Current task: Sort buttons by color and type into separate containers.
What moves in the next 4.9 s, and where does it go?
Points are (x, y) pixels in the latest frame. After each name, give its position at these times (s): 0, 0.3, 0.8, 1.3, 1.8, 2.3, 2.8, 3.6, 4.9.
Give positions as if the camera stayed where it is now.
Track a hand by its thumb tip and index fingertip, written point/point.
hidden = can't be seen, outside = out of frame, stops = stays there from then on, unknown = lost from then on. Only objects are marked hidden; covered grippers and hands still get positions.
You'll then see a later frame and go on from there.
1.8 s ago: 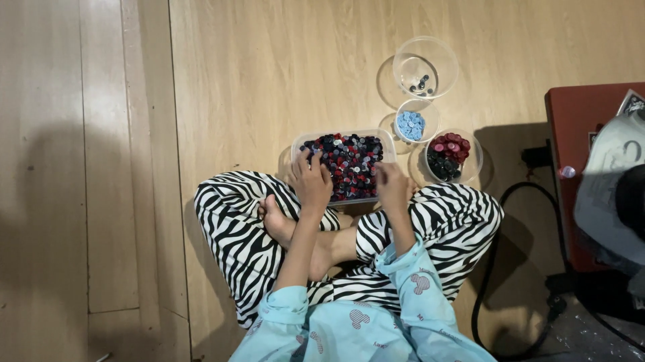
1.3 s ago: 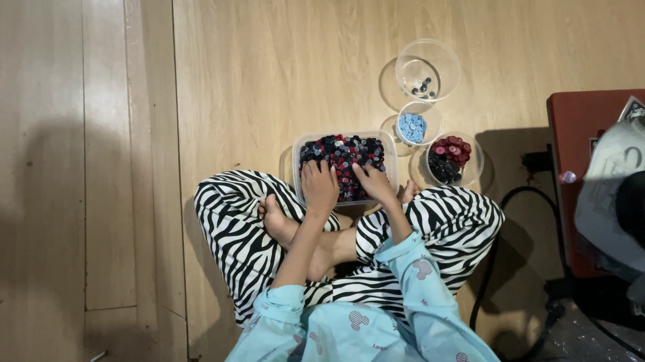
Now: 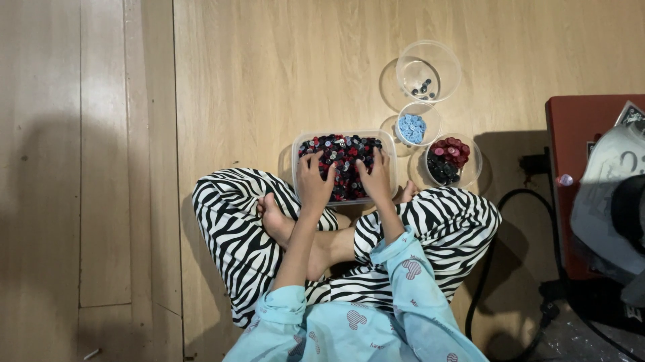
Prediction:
left hand: (332, 163)/(322, 153) (324, 159)/(322, 153) (324, 156)/(321, 153) (318, 152)/(322, 146) (316, 154)/(320, 144) (316, 158)/(323, 145) (330, 163)/(337, 162) (366, 177)/(360, 171) (359, 183)/(355, 181)
right hand: (356, 163)/(373, 150) (352, 159)/(361, 156) (345, 153)/(341, 155) (374, 149)/(353, 144) (358, 163)/(354, 159) (359, 193)/(358, 189) (355, 210)/(363, 194) (350, 207)/(349, 209) (366, 184)/(365, 178)

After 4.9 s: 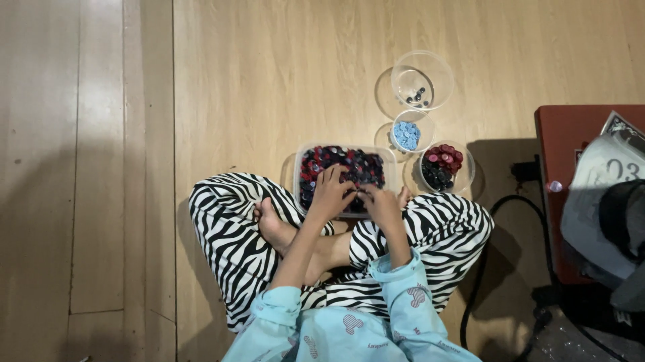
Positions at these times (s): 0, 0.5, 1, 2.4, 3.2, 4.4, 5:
left hand: (355, 193)/(350, 191) (341, 171)/(341, 170) (341, 177)/(326, 154) (311, 172)/(314, 155) (316, 173)/(320, 159) (313, 174)/(319, 160) (330, 171)/(318, 158)
right hand: (362, 194)/(360, 188) (404, 154)/(401, 158) (401, 156)/(402, 146) (368, 167)/(366, 159) (360, 188)/(368, 189) (355, 181)/(348, 159) (368, 172)/(369, 159)

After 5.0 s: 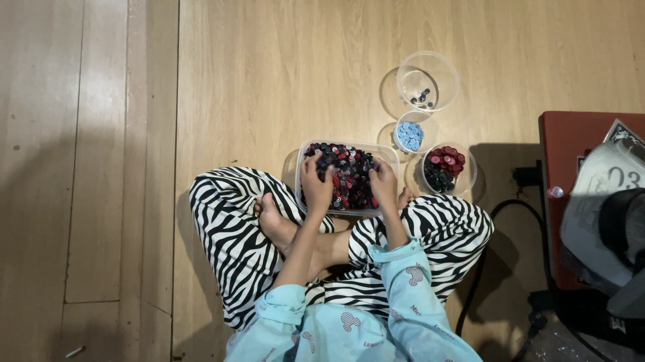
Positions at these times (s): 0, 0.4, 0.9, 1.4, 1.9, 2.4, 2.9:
left hand: (333, 168)/(322, 154) (317, 166)/(318, 152) (314, 167)/(317, 149) (315, 167)/(312, 150) (317, 167)/(318, 155) (319, 166)/(319, 154) (341, 172)/(333, 149)
right hand: (370, 169)/(372, 157) (343, 180)/(355, 158) (345, 190)/(347, 183) (380, 168)/(377, 164) (351, 159)/(354, 150) (372, 154)/(375, 154) (415, 159)/(422, 152)

